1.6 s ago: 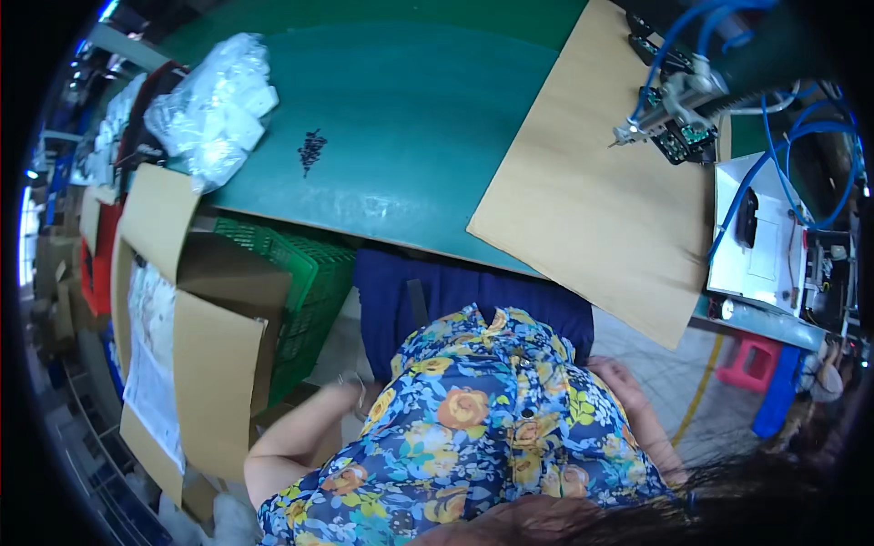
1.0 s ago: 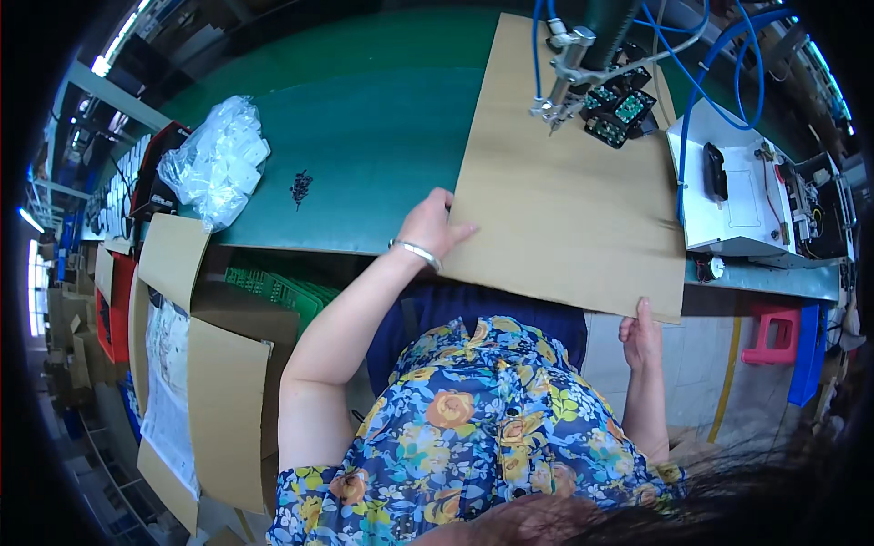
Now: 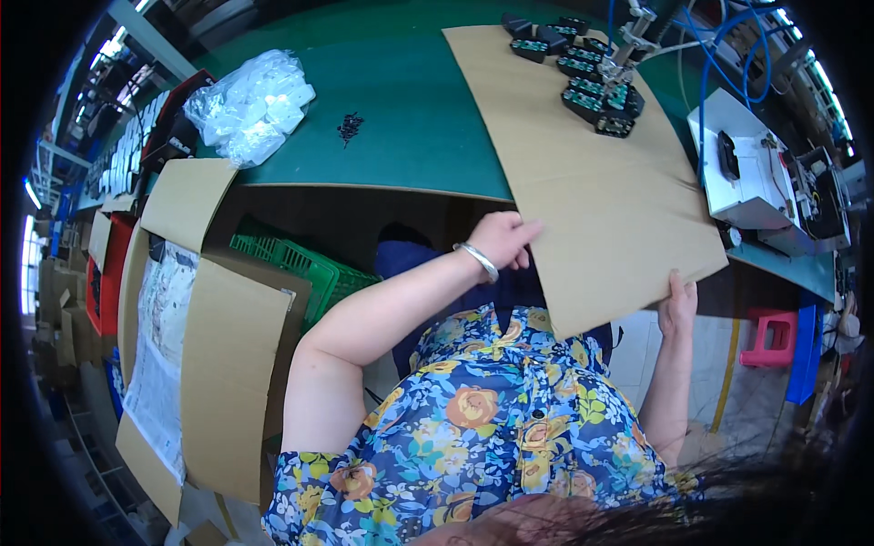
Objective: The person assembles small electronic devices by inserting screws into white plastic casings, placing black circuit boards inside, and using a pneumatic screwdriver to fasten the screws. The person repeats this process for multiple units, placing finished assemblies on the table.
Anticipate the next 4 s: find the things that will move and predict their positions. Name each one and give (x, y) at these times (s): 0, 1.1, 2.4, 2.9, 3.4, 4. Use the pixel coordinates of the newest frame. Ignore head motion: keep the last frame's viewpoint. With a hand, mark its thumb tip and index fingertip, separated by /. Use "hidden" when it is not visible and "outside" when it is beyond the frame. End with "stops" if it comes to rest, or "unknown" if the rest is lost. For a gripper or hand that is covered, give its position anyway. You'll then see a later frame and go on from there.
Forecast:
brown cardboard sheet: (594, 177) (558, 120) (521, 115) stops
white plastic cover: hidden hidden hidden hidden (276, 110) (323, 114)
black housing with circuit board: (529, 49) (488, 54) (467, 55) stops
black housing with circuit board: (518, 25) (454, 35) (436, 38) stops
left hand: (541, 231)/(537, 244) (607, 229)/(612, 243) (358, 322)/(356, 327) (282, 115)/(258, 103) (280, 108)/(262, 106) (319, 111)/(315, 107)
right hand: (673, 270)/(676, 260) (554, 188)/(564, 139) (527, 192)/(532, 147) (410, 124)/(407, 117) (350, 122)/(346, 117) (396, 128)/(395, 124)

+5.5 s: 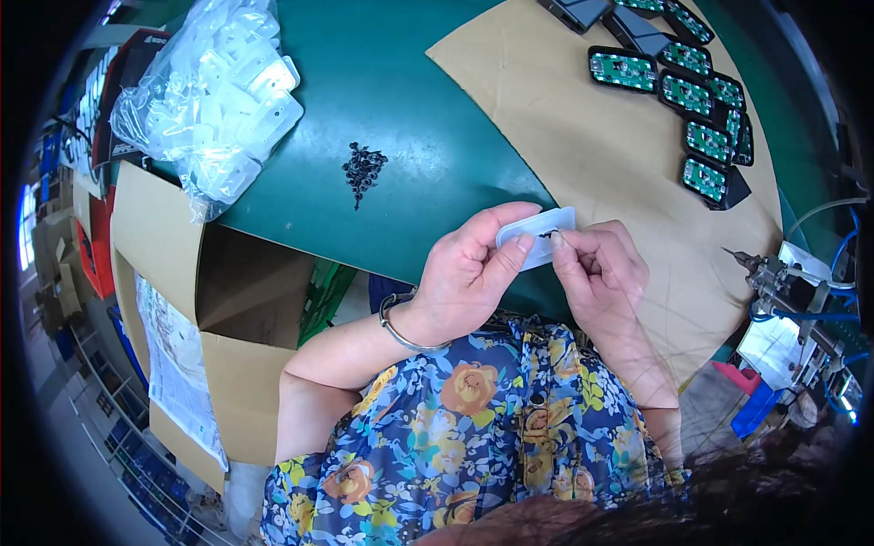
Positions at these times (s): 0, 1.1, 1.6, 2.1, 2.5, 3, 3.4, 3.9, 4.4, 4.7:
white plastic cover: (537, 238) (564, 246) (667, 241) (656, 247) (645, 253) (638, 256) (632, 259) (624, 262) (614, 287) (610, 292)
black housing with circuit board: (623, 68) (623, 68) (623, 68) (646, 123) (654, 226) (651, 256) (648, 255) (614, 247) (599, 271) (594, 274)
green pneumatic screwdriver: (813, 298) (813, 298) (813, 298) (813, 298) (813, 298) (813, 298) (813, 298) (813, 298) (809, 355) (783, 385)
small black screw pin: (549, 235) (576, 248) (676, 239) (667, 245) (649, 246) (642, 250) (636, 254) (629, 258) (622, 277) (617, 282)
left hand: (520, 242)/(529, 212) (564, 250)/(570, 218) (627, 143)/(625, 89) (631, 140)/(631, 92) (634, 253)/(637, 192) (631, 280)/(659, 239) (618, 288)/(662, 250) (612, 277)/(630, 216) (609, 293)/(613, 250) (607, 299)/(611, 260)
right hand: (555, 241)/(566, 244) (582, 268)/(604, 240) (718, 218)/(694, 217) (709, 223)/(685, 218) (707, 231)/(660, 205) (712, 237)/(665, 201) (721, 252)/(665, 191) (767, 395)/(779, 327) unknown

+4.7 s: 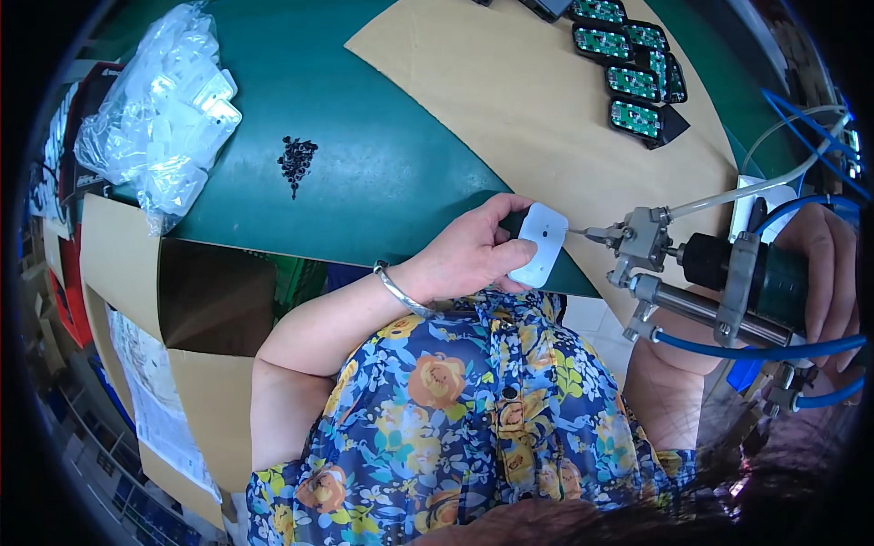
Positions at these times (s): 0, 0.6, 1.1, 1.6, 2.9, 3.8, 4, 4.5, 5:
white plastic cover: (539, 244) (556, 256) (519, 218) (555, 231) (564, 241) (521, 103) (563, 95) stops
white plastic cover: hidden hidden hidden hidden hidden hidden (209, 91) (256, 87) (286, 156)
black housing with circuit board: (518, 228) (537, 238) (495, 209) (535, 220) (542, 226) (484, 101) (491, 84) stops
green pneumatic screwdriver: (754, 276) (746, 293) (759, 309) (738, 322) (736, 331) (813, 338) (822, 192) stops
small black screw pin: (545, 233) (564, 244) (524, 203) (562, 219) (569, 229) (523, 90) (566, 86) stops
left hand: (534, 249)/(536, 216) (547, 260)/(551, 223) (513, 222)/(509, 184) (545, 231)/(538, 199) (555, 233)/(554, 200) (495, 117)/(483, 73) (272, 112)/(253, 89) (263, 98)/(246, 82) (299, 150)/(288, 138)

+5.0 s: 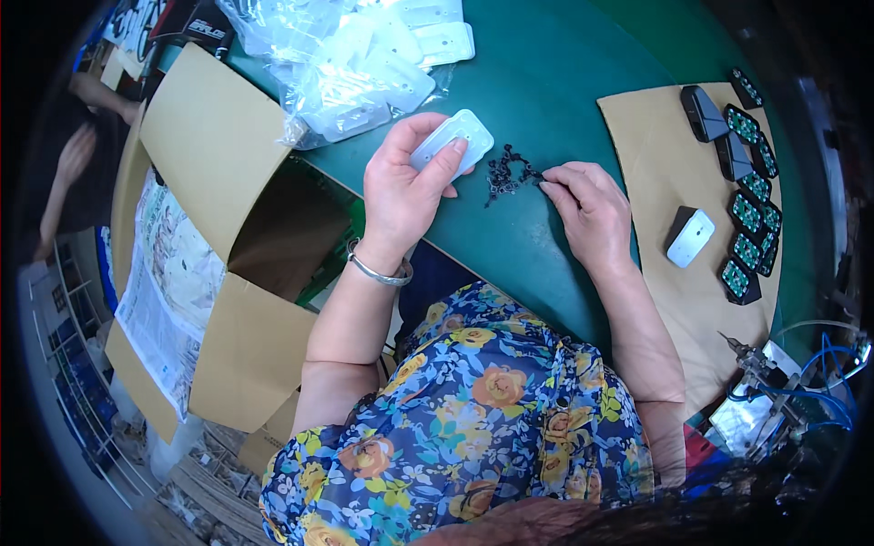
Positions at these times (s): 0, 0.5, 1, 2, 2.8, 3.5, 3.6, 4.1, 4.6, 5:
white plastic cover: (452, 146) (501, 183) (578, 252) (637, 260) (660, 278) (645, 298) (642, 301) (630, 316) (609, 319) (615, 327)
black housing with circuit board: (703, 113) (703, 113) (703, 113) (703, 113) (722, 173) (683, 316) (673, 313) (670, 332) (627, 321) (631, 324)
green pneumatic screwdriver: (799, 396) (799, 396) (799, 396) (799, 396) (799, 396) (799, 396) (799, 396) (799, 396) (755, 412) (738, 423)
small black screw pin: (538, 177) (573, 196) (584, 250) (644, 255) (656, 269) (638, 289) (634, 292) (621, 306) (610, 309) (619, 318)
left hand: (463, 144)/(452, 123) (501, 191)/(503, 158) (569, 268)/(581, 238) (632, 265)/(639, 238) (659, 158)/(670, 99) (603, 284)/(639, 226) (595, 290)/(632, 225) (614, 321)/(639, 263) (605, 319)/(619, 293) (612, 329)/(626, 307)
right hand: (550, 186)/(554, 176) (577, 210)/(581, 196) (594, 262)/(599, 253) (682, 247)/(656, 222) (704, 270)/(677, 233) (689, 280)/(643, 220) (684, 281)/(635, 217) (713, 459)/(733, 426) unknown

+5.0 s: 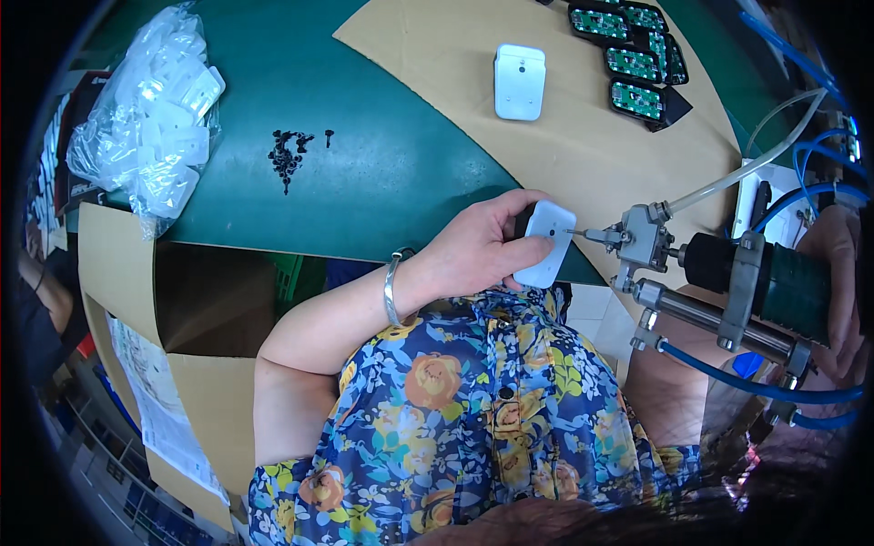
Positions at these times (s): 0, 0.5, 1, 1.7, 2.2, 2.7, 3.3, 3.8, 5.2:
white plastic cover: (544, 244) (548, 252) (517, 220) (537, 214) (533, 219) (543, 222) (522, 211) (570, 221) (570, 176)
black housing with circuit board: (524, 227) (526, 236) (495, 207) (513, 200) (509, 208) (519, 213) (496, 196) (547, 209) hidden
green pneumatic screwdriver: (765, 280) (748, 285) (753, 296) (729, 305) (751, 304) (741, 309) (774, 296) (761, 306) (814, 308)
small black screw pin: (552, 232) (555, 238) (522, 207) (541, 199) (536, 206) (548, 207) (524, 196) (573, 207) (578, 167)
left hand: (546, 249)/(557, 215) (555, 254)/(563, 222) (522, 221)/(524, 189) (545, 215)/(543, 185) (528, 208)/(531, 185) (536, 211)/(540, 188) (511, 198)/(523, 173) (562, 208)/(570, 190) (557, 173)/(567, 131)

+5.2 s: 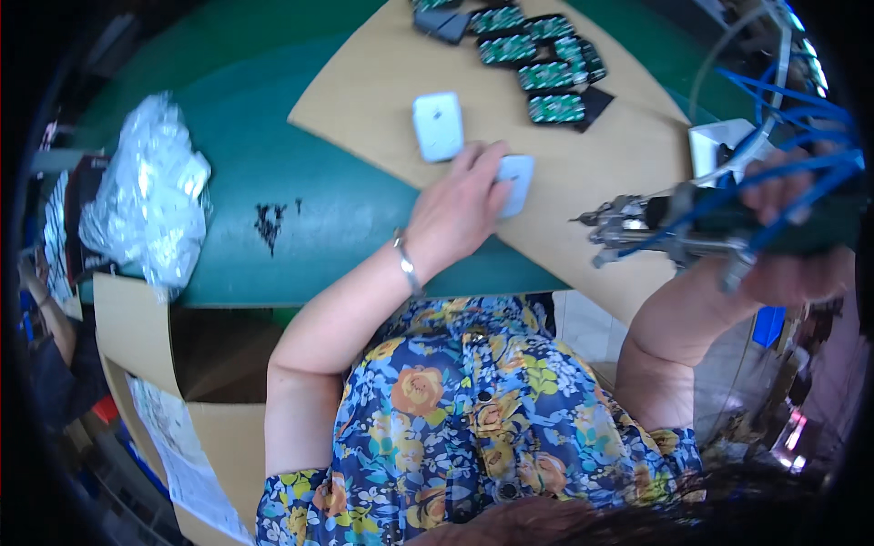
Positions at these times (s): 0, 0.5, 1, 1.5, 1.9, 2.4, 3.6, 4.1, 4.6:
white plastic cover: (438, 127) (438, 127) (438, 127) (438, 127) (438, 127) (438, 127) (438, 127) (451, 99) (461, 77)
white plastic cover: (512, 186) (514, 169) (516, 142) stops
green pneumatic screwdriver: (744, 221) hidden hidden hidden hidden hidden (717, 49) hidden (736, 116)
small black screw pin: (437, 115) hidden hidden hidden hidden hidden hidden hidden (452, 61)
small black screw pin: (515, 176) hidden hidden hidden hidden hidden hidden hidden (529, 117)
right hand: (855, 297)/(833, 168) (834, 251)/(767, 45) (740, 328)/(747, 313) (813, 188)/(811, 193) (822, 187)/(820, 192) (821, 186)/(820, 190) (689, 376)/(698, 335) unknown

